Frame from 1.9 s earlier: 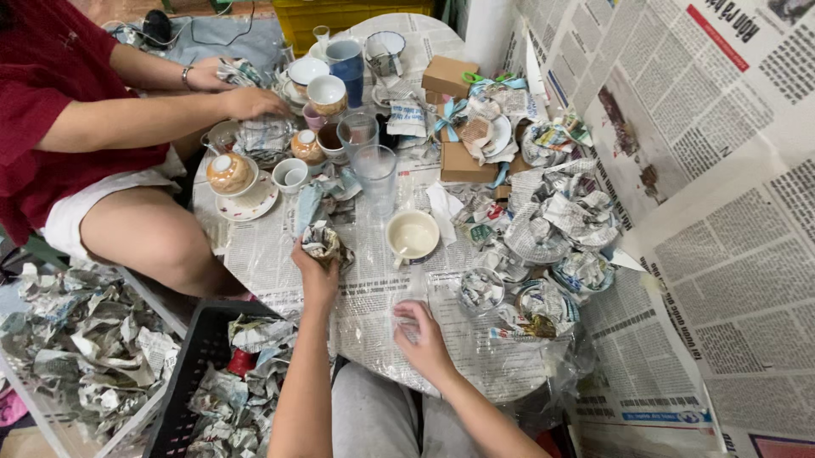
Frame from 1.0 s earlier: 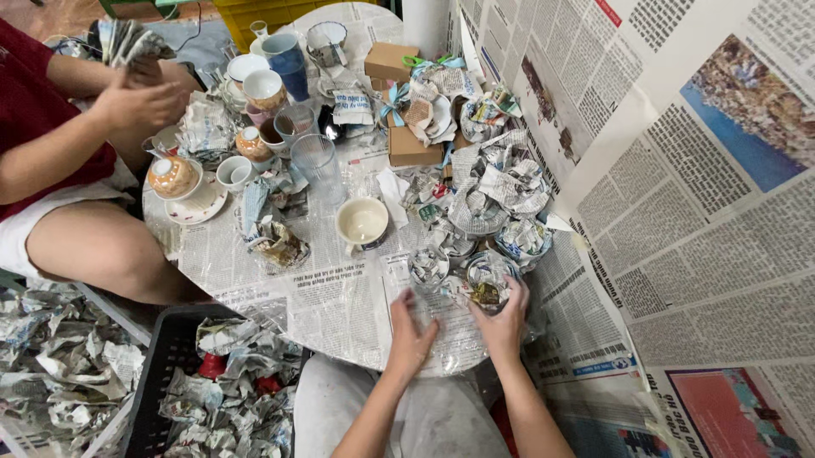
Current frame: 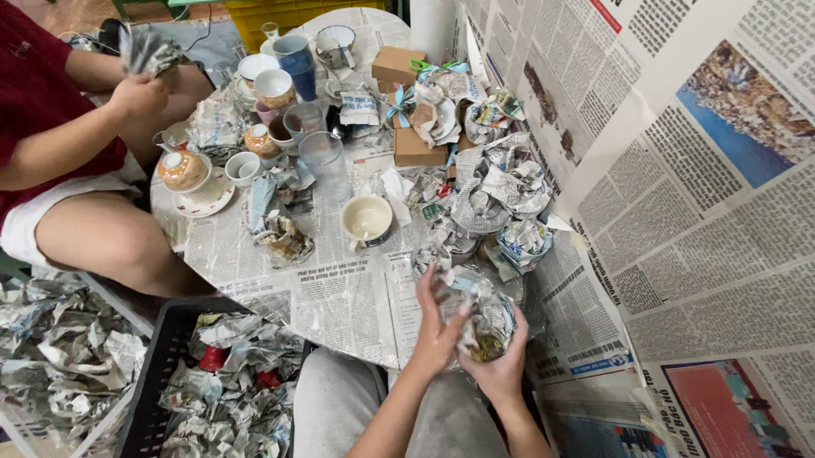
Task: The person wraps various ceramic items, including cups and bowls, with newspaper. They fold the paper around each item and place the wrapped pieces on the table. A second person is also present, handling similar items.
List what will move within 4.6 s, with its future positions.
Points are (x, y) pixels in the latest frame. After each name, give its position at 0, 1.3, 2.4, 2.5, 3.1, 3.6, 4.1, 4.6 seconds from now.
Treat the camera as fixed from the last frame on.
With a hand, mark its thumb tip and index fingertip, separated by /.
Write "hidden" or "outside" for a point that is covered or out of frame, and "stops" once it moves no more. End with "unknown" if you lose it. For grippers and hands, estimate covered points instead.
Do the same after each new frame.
olive-brown cup wrapped in newspaper: (481, 324) (314, 300) (265, 261) stops
small clear glass stuffed with newspaper: (432, 262) (432, 262) (432, 262) (432, 262) (432, 262) (429, 269) (415, 253) (415, 245)
left hand: (466, 311)/(434, 268) (297, 293)/(299, 288) (244, 269)/(236, 258) (235, 269)/(219, 251) (392, 248)/(385, 227) (443, 286)/(412, 253) (431, 267)/(397, 240) (430, 262)/(382, 244)
right hand: (458, 349)/(511, 306) (325, 325)/(336, 274) (277, 298)/(301, 240) (290, 302)/(310, 247) (432, 290)/(435, 276) (493, 268)/(505, 256) (506, 239)/(520, 217) (529, 198)/(502, 162)

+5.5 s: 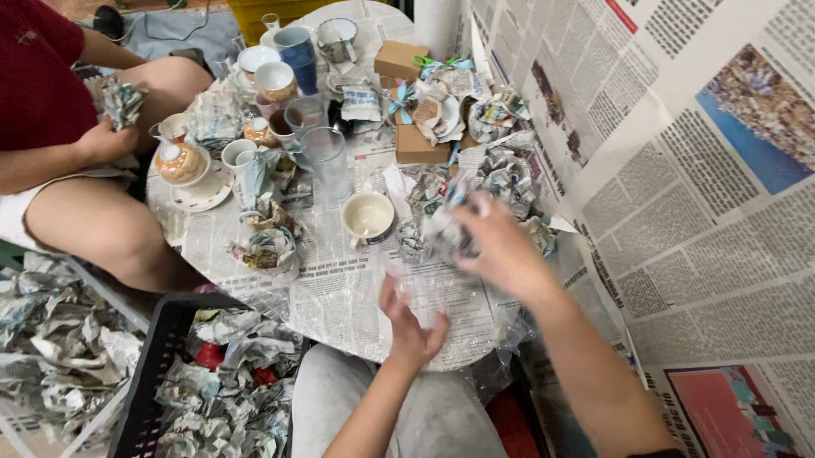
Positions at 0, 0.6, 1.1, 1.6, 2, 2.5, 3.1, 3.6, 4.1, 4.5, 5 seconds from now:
olive-brown cup wrapped in newspaper: (267, 249) (267, 249) (267, 249) (267, 249) (269, 254) (256, 255) (251, 251) stops
rounded newspaper-wrapped bundle: (456, 226) (343, 294) (325, 289) (329, 286) (313, 256) (296, 242) (295, 229) stops
blue cup stuffed with newspaper: (537, 237) (537, 237) (537, 237) (537, 237) (537, 237) (537, 237) (537, 237) (537, 237) (535, 232) (525, 251) (467, 286)
left hand: (441, 302)/(408, 278) (354, 319)/(327, 284) (344, 311)/(313, 275) (332, 322)/(313, 292) (301, 284)/(258, 266) (284, 276)/(237, 259) (310, 289)/(255, 286) (430, 302)/(419, 272) (490, 290)/(494, 271) (490, 264)/(490, 263) (442, 292)/(461, 282)
right hand: (457, 266)/(449, 214) (340, 321)/(338, 262) (335, 318)/(316, 262) (348, 307)/(322, 261) (326, 280)/(324, 231) (316, 259)/(296, 215) (310, 284)/(317, 240) (526, 282)/(568, 272) (511, 246)/(562, 239) (501, 257)/(547, 257) (467, 296)/(494, 277)

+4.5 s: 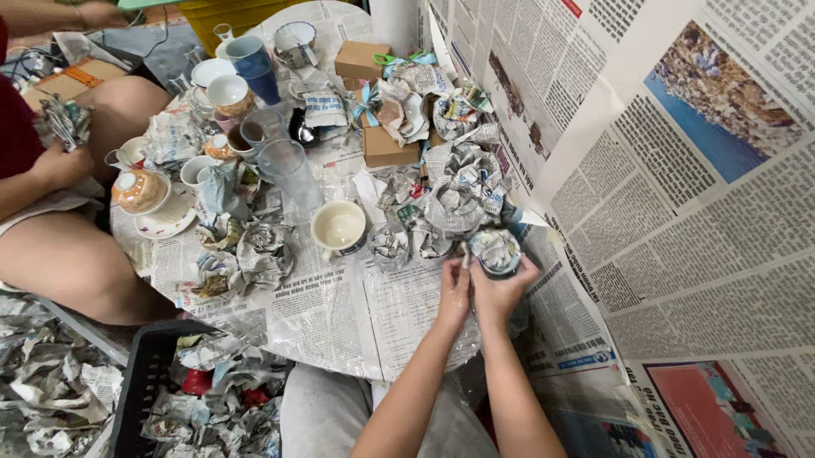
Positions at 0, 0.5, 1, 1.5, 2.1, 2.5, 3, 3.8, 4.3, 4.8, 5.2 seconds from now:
olive-brown cup wrapped in newspaper: (216, 276) (216, 276) (216, 276) (216, 276) (216, 274) (197, 268) (179, 266) stops
blue cup stuffed with newspaper: (495, 252) (441, 291) (333, 310) (274, 301) (254, 289) (229, 283) stops
dark-rimmed bowl lined with newspaper: (452, 207) (452, 207) (452, 207) (452, 207) (452, 207) (452, 207) (452, 207) (452, 207) (452, 207) (458, 210) (476, 251)
left hand: (466, 265)/(467, 264) (419, 298)/(439, 285) (329, 324)/(318, 314) (262, 312)/(232, 308) (247, 300)/(204, 277) (222, 290)/(184, 267) (218, 312)/(180, 299) (264, 298)/(233, 287) (398, 296)/(374, 274) (407, 258)/(367, 238) (400, 264)/(363, 239)
right hand: (474, 258)/(520, 254) (443, 301)/(468, 279) (339, 325)/(353, 287) (290, 323)/(306, 279) (273, 303)/(293, 273) (245, 293)/(268, 272) (283, 292)/(302, 273) (301, 268)/(301, 241) (445, 253)/(469, 237) (437, 222)/(467, 203) (455, 266)/(487, 251)

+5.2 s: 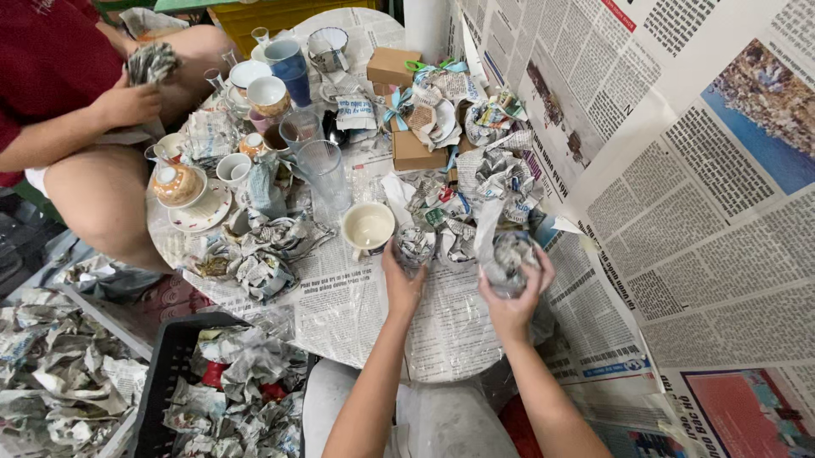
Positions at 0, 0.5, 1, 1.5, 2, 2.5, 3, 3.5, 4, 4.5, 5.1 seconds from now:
small clear glass stuffed with newspaper: (414, 247) (420, 241) (420, 241) (420, 241) (420, 241) (418, 241) (423, 216) (420, 192) (420, 203) stops
dark-rimmed bowl lined with newspaper: (508, 258) (423, 316) (334, 294) (308, 255) stops
white cup stuffed with newspaper: (456, 244) (456, 244) (456, 244) (456, 244) (456, 244) (457, 247) (450, 258) (445, 311) (450, 325) (449, 313) (429, 307)
newspaper scrap with red and green print: (439, 206) (439, 206) (439, 206) (439, 206) (439, 206) (439, 206) (444, 206) (462, 253) (459, 254) (426, 255) (370, 285)
left hand: (426, 266)/(390, 238) (391, 303)/(412, 287) (312, 293)/(314, 286) (313, 273)/(293, 264) (334, 306)/(317, 295) (423, 273)/(393, 236) (424, 244)/(408, 200) (424, 219)/(404, 178) (466, 259)/(427, 237) (418, 259)/(400, 242) (363, 303)/(353, 279)
right hand: (483, 272)/(519, 258) (414, 345)/(430, 305) (345, 320)/(337, 278) (316, 275)/(318, 234) (389, 308)/(399, 274) (453, 277)/(444, 220) (456, 285)/(446, 237) (459, 338)/(439, 295) (452, 346)/(440, 309) (443, 336)/(447, 293) (415, 319)/(427, 278)

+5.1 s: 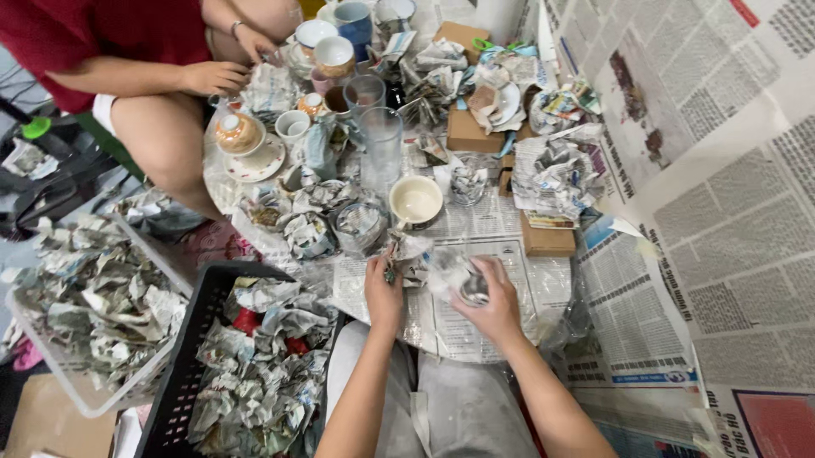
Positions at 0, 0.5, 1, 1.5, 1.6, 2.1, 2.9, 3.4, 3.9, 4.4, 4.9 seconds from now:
small clear glass stuffed with newspaper: (467, 182) (467, 182) (467, 182) (467, 182) (467, 182) (467, 182) (468, 179) (499, 234) (436, 210) (390, 184) (393, 188)
white cup stuffed with newspaper: (469, 285) (387, 262) (395, 252) (385, 246) stops
newspaper scrap with red and green print: (407, 258) (379, 258) hidden hidden hidden hidden hidden hidden hidden hidden hidden
cream ceramic mug: (415, 200) (415, 200) (415, 200) (415, 200) (415, 200) (415, 200) (415, 200) (425, 188) (431, 171) stops
left hand: (397, 275)/(391, 251) (387, 286)/(367, 257) (408, 282)/(369, 250) (393, 273)/(359, 245) (387, 271)/(358, 241) (384, 272)/(340, 239) (436, 291)/(436, 266) (445, 233)/(420, 218) (418, 249)/(416, 237) (420, 253)/(413, 236) (433, 250)/(436, 241)
right hand: (451, 296)/(468, 257) (380, 274)/(382, 241) (420, 247)/(436, 231) (411, 248)/(411, 242) (406, 247)/(404, 241) (409, 244)/(410, 237) (449, 190)/(481, 168) (478, 249)/(504, 224) (421, 232)/(443, 188) (388, 209)/(399, 166) (410, 211)/(428, 174)

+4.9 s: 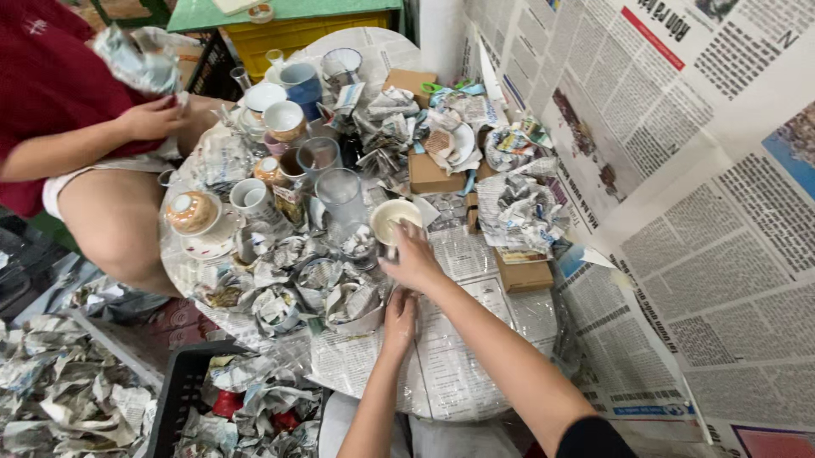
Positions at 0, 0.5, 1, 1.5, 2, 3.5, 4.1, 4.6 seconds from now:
large crumpled newspaper bundle: (522, 209) (522, 209) (522, 200) (528, 202) (521, 201) (462, 325) (445, 356) (442, 344)
left hand: (412, 296)/(414, 286) (493, 250)/(458, 199) (502, 229)/(490, 184) (508, 216)/(503, 189) (509, 209)/(500, 196) (420, 302)/(427, 287) (419, 314)/(425, 313) (386, 330)/(385, 312)
right hand: (382, 262)/(395, 222) (519, 260)/(560, 243) (518, 232)/(538, 230) (540, 233)/(545, 226) (526, 229)/(554, 211) (480, 318)/(485, 289) (462, 351)/(447, 298) (463, 324)/(465, 293)

